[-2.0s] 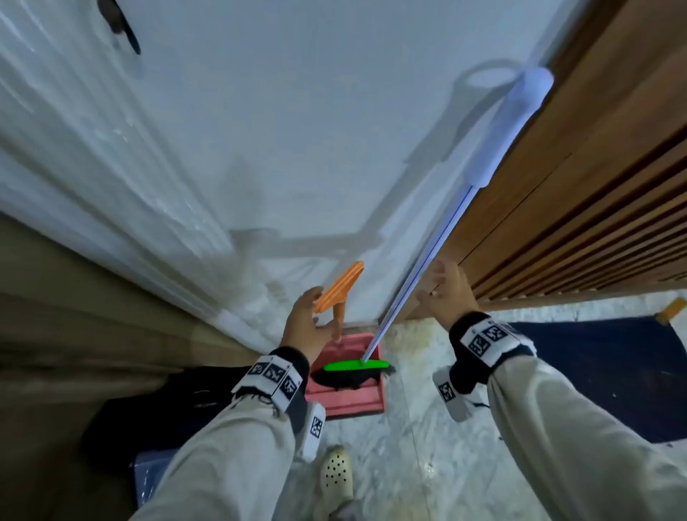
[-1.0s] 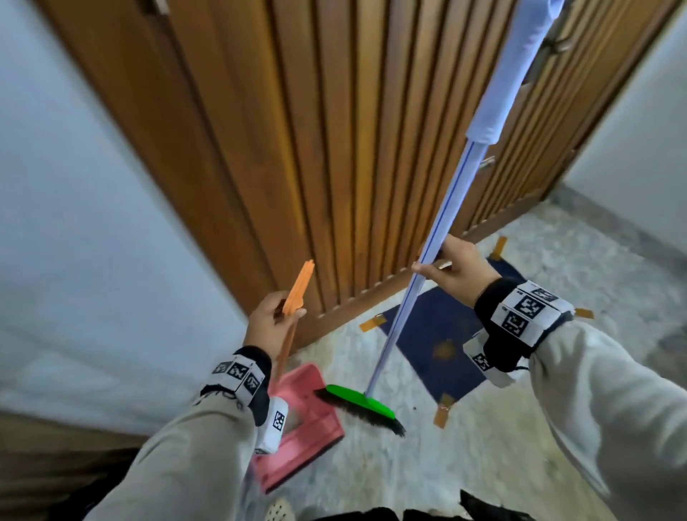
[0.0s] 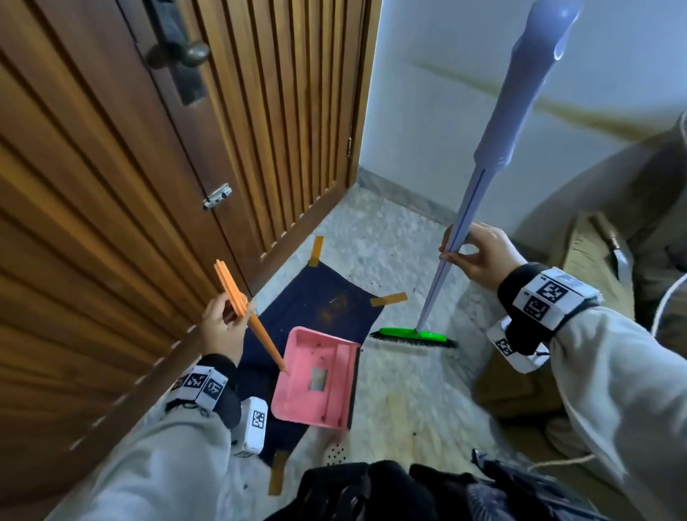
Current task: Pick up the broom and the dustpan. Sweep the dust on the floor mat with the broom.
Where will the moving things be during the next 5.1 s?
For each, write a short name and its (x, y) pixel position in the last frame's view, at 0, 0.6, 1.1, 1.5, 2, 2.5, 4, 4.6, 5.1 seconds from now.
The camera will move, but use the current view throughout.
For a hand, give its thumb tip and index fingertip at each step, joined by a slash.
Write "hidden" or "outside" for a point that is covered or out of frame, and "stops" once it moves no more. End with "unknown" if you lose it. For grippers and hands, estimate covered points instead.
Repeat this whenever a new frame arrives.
broom with lavender handle and green head: (467, 215) (390, 133) (388, 205) (391, 214) (405, 206) (409, 232) (369, 270) (348, 282) (299, 239)
pink dustpan with orange handle: (309, 374) (347, 299) (349, 298) (345, 300) (338, 322) (334, 330) (293, 390) (256, 466) (246, 482)
left hand: (256, 309)/(247, 301) (285, 287)/(279, 281) (302, 298)/(293, 300) (313, 310)/(312, 302) (301, 319)/(294, 318) (303, 329)/(292, 330) (197, 432)/(189, 440) (178, 517)/(177, 520) (184, 516)/outside
right hand: (442, 257)/(447, 251) (389, 164)/(392, 159) (371, 213)/(376, 219) (373, 226)/(377, 230) (385, 234)/(401, 231) (388, 248)/(391, 249) (355, 282)/(358, 283) (330, 301)/(333, 304) (281, 267)/(293, 267)

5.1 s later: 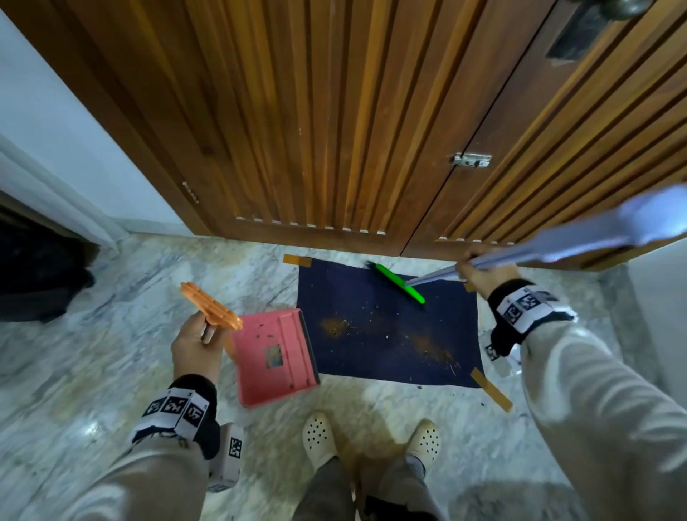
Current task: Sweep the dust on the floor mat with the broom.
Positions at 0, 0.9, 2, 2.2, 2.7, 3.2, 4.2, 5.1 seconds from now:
broom with lavender handle and green head: (499, 259) (434, 313) (436, 215) (394, 285) (426, 228) (411, 265) (445, 321) (468, 380)
pink dustpan with orange handle: (266, 354) (255, 362) (244, 360) (247, 356) (242, 364) (245, 369) (263, 362) (299, 369)
left hand: (226, 322)/(223, 328) (210, 341)/(206, 333) (215, 339)/(211, 340) (210, 351)/(207, 350) (204, 351)/(202, 352) (203, 354)/(201, 348) (247, 335)/(239, 346) (297, 316)/(292, 315)
right hand: (455, 261)/(464, 273) (406, 320)/(411, 327) (392, 239)/(401, 249) (362, 286)/(364, 285) (369, 251)/(368, 256) (375, 294)/(372, 293) (414, 323)/(421, 324) (437, 379)/(445, 392)

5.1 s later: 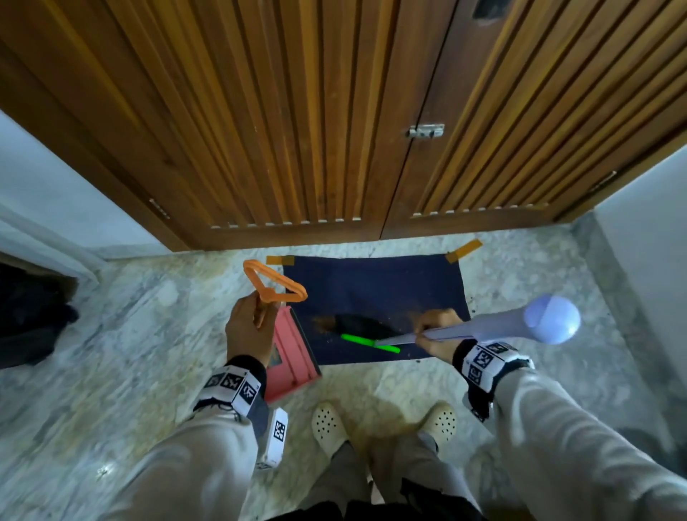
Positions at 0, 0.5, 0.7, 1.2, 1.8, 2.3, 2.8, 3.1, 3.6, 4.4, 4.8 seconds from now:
broom with lavender handle and green head: (445, 333) (512, 307) (482, 331) (563, 315) (607, 320) (527, 324) (508, 296) (516, 315) (536, 329) (496, 387) (475, 396)
pink dustpan with orange handle: (283, 350) (298, 355) (297, 353) (312, 354) (327, 354) (314, 352) (278, 358) (275, 373) (312, 395) (293, 402) (274, 404)
left hand: (274, 301)/(270, 301) (300, 297)/(299, 292) (297, 297)/(294, 289) (316, 294)/(313, 290) (340, 290)/(335, 283) (320, 297)/(315, 291) (268, 311)/(265, 312) (235, 337)/(234, 333) (257, 380)/(255, 372) (238, 391)/(235, 387) (229, 385)/(223, 378)
right hand: (418, 338)/(426, 348) (462, 313)/(470, 322) (446, 336)/(449, 345) (517, 307)/(514, 310) (590, 312)/(595, 316) (470, 317)/(477, 325) (455, 306)/(456, 316) (464, 332)/(466, 330) (495, 324)/(494, 337) (452, 365)/(452, 361) (409, 380)/(408, 383)

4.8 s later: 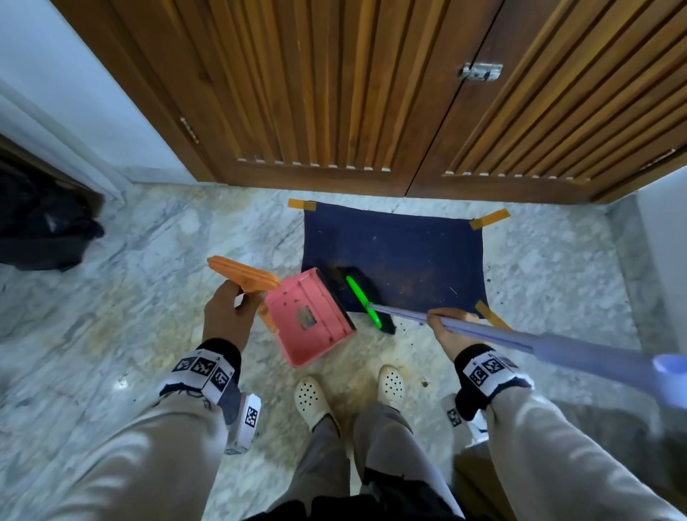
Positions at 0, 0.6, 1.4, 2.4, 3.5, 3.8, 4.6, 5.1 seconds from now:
broom with lavender handle and green head: (494, 335) (481, 246) (457, 235) (471, 206) (459, 232) (388, 268) (394, 257) (424, 236)
pink dustpan with orange handle: (298, 315) (286, 316) (277, 317) (251, 322) (239, 317) (236, 318) (234, 320) (235, 330)
left hand: (259, 290)/(252, 284) (251, 300)/(249, 293) (253, 304)/(250, 298) (197, 299)/(195, 288) (205, 295)/(204, 288) (203, 296)/(203, 291) (205, 300)/(204, 295) (178, 313)/(178, 304)
right hand: (430, 314)/(427, 318) (428, 250)/(427, 259) (407, 244)/(405, 246) (456, 199)/(464, 207) (419, 235)/(416, 242) (329, 287)/(327, 290) (339, 277)/(337, 281) (373, 256)/(370, 258)

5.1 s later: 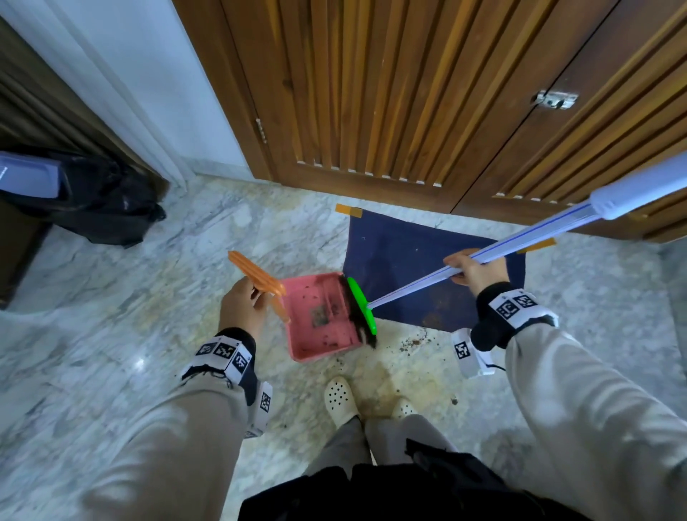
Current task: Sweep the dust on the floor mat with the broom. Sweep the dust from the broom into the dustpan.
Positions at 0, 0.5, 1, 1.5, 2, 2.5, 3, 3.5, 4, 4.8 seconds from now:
broom with lavender handle and green head: (505, 247) (634, 313) (647, 424) (522, 411) (442, 385) (473, 360) (501, 334) (432, 316) (442, 296) (361, 334)
pink dustpan with orange handle: (313, 314) (322, 364) (333, 382) (274, 368) (222, 377) (238, 379) (249, 371) (233, 362) (223, 372) (91, 417)
left hand: (267, 291)/(267, 283) (268, 327)/(274, 319) (294, 352)/(294, 346) (222, 349)/(226, 334) (185, 343)/(186, 336) (223, 340)/(223, 333) (231, 331)/(232, 328) (214, 328)/(217, 322) (139, 351)/(134, 339) (36, 353)/(49, 344)
right hand: (450, 261)/(447, 263) (568, 319)/(569, 330) (580, 421)/(575, 418) (462, 400)/(459, 400) (377, 373)/(374, 377) (422, 356)/(414, 356) (435, 332)/(433, 341) (372, 327)/(365, 332) (410, 294)/(406, 298) (322, 334)/(320, 338)

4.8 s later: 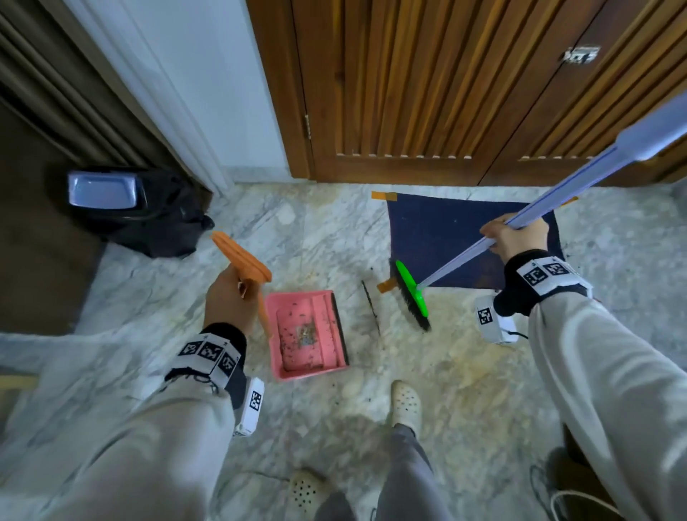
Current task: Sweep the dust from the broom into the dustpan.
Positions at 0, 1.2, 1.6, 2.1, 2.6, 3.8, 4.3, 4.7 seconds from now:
broom with lavender handle and green head: (531, 213) (491, 186) (436, 236) (405, 198) (360, 210) (372, 283) (301, 303) (332, 270)
pink dustpan with orange handle: (298, 332) (288, 291) (271, 294) (254, 304) (193, 346) (141, 395) (151, 378) (163, 363)
left hand: (250, 278)/(253, 273) (221, 259)/(223, 251) (204, 274)/(203, 267) (170, 289)/(169, 284) (97, 345)/(92, 342) (70, 364)/(69, 359) (81, 359)/(80, 352) (98, 318)/(91, 319)
right hand: (486, 229)/(486, 232) (453, 200)/(450, 205) (386, 249)/(384, 254) (366, 222)/(362, 227) (326, 233)/(328, 240) (334, 297)/(325, 299) (244, 326)/(236, 330) (280, 300)/(273, 301)

